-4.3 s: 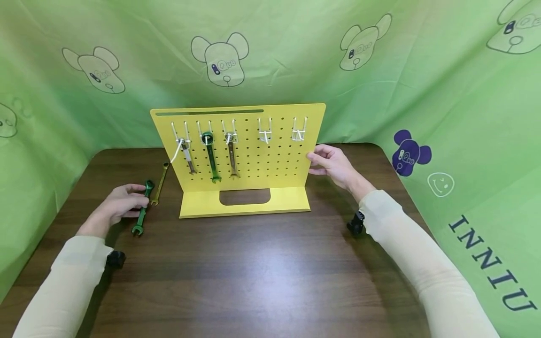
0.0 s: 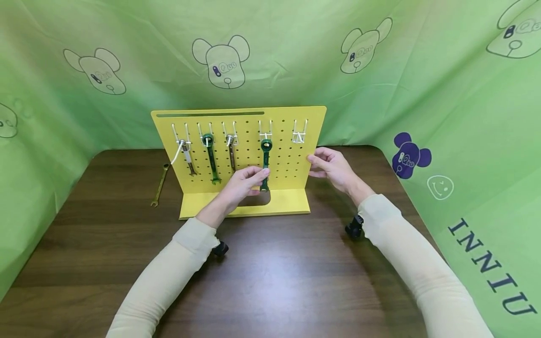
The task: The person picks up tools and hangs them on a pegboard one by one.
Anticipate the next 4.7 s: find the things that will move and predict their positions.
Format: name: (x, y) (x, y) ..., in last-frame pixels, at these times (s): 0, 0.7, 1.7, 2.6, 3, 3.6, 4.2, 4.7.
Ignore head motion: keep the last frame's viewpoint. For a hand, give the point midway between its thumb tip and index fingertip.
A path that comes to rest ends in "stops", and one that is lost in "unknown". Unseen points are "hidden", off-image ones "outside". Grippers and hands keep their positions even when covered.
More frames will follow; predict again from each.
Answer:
gold combination wrench: (161, 185) (161, 185) (161, 185) (161, 185) (161, 185) (155, 184) (152, 187) (150, 190)
left hand: (283, 173) (283, 165) (263, 185) (165, 186) (168, 188) (167, 194) (167, 195) (164, 196)

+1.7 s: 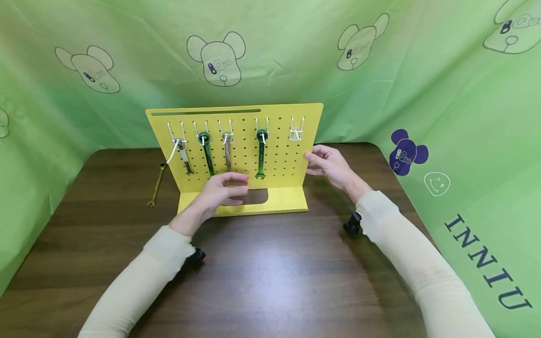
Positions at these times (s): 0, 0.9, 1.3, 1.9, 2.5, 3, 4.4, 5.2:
gold combination wrench: (157, 185) (157, 185) (157, 185) (151, 184) (148, 186) (146, 189) (263, 176) (293, 166)
left hand: (260, 183) (161, 186) (164, 188) (164, 193) (164, 194) (160, 196) (277, 190) (306, 177)

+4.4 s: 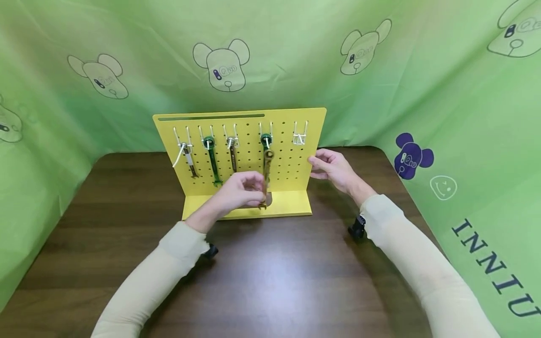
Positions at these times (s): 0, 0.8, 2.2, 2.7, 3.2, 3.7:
gold combination wrench: (266, 179) (297, 169) (296, 160) stops
left hand: (281, 193) (309, 181) (309, 176) (307, 176) (304, 179) (270, 189)

